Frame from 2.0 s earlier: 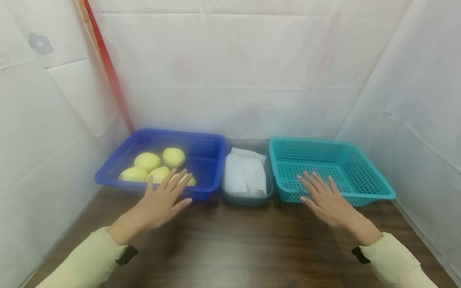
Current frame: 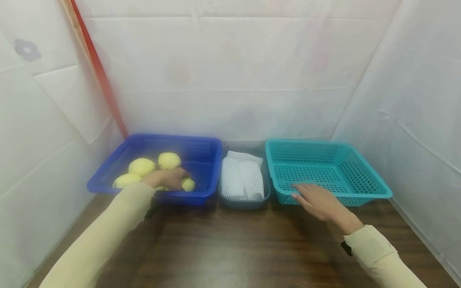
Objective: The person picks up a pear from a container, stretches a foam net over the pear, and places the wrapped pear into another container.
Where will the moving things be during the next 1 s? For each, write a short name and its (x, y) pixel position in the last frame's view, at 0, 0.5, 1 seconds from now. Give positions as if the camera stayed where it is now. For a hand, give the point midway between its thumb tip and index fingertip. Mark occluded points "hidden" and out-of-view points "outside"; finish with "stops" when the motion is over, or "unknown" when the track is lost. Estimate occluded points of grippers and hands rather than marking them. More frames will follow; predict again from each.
yellow pear: (187, 184) (187, 175) (191, 169)
left hand: (179, 186) (184, 174) (188, 167)

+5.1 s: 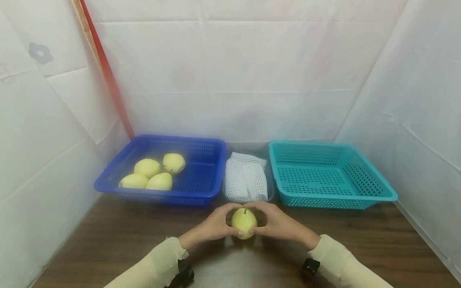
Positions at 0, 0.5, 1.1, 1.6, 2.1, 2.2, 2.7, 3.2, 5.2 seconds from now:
white foam net sleeve: (255, 182) (255, 182) (253, 181) (256, 173) (259, 178) (261, 179) (265, 191) (263, 197) (235, 197)
left hand: (238, 221) (238, 221) (237, 222) (237, 222) (237, 222) (238, 221) (237, 219) (232, 199) unknown
right hand: (240, 220) (254, 192) (252, 185) (257, 167) (261, 165) (263, 166) (266, 176) (264, 180) (250, 193)

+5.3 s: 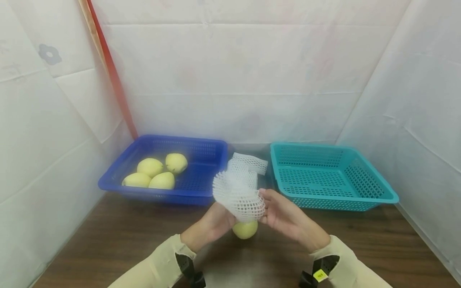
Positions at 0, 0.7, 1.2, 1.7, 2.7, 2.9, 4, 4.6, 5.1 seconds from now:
yellow pear: (245, 226) (245, 226) (245, 226) (245, 226) (246, 223) (245, 223) (248, 206) stops
white foam net sleeve: (238, 197) (247, 204) (246, 211) (246, 216) (245, 221) (244, 222) (248, 208) stops
right hand: (250, 192) (247, 196) (248, 202) (249, 208) (247, 216) (250, 216) (250, 200) stops

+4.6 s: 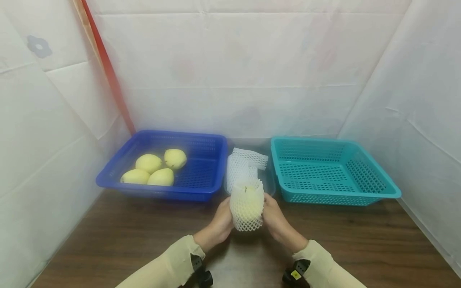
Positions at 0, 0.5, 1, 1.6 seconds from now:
yellow pear: (247, 205) (248, 203) (249, 205) (275, 177)
white foam net sleeve: (247, 206) (248, 205) (249, 204) (274, 174)
left hand: (238, 196) (239, 195) (239, 197) (228, 196)
right hand: (247, 195) (247, 197) (242, 204) (266, 181)

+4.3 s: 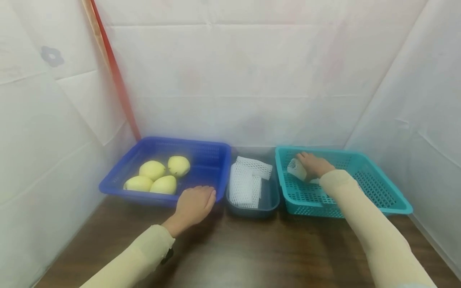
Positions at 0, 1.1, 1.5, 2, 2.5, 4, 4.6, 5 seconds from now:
yellow pear: (164, 186) (164, 186) (164, 186) (164, 186) (164, 186) (171, 179) (204, 167) (233, 189)
left hand: (204, 198) (204, 197) (204, 197) (204, 195) (179, 173) (168, 185) (202, 165) (231, 186)
right hand: (294, 169) (285, 199) (284, 203) (285, 204) (285, 205) (284, 202) (278, 194) (253, 194)

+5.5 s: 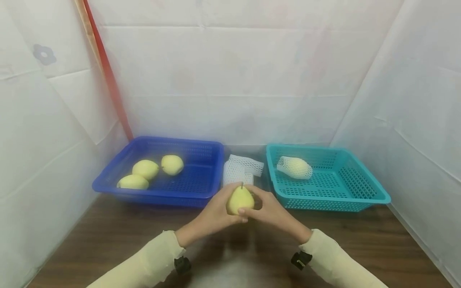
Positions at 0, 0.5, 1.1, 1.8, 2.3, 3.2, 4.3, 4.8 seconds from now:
yellow pear: (241, 202) (244, 212) (244, 224) (244, 227) (244, 229) (243, 229) hidden (242, 229)
white foam net sleeve: (233, 174) (233, 174) (233, 174) (233, 174) (233, 174) (233, 180) (245, 169) (264, 177)
left hand: (239, 203) (240, 214) (237, 228) stops
right hand: (233, 199) (236, 212) (235, 226) (236, 228) (240, 192) (228, 189) (249, 160) (272, 167)

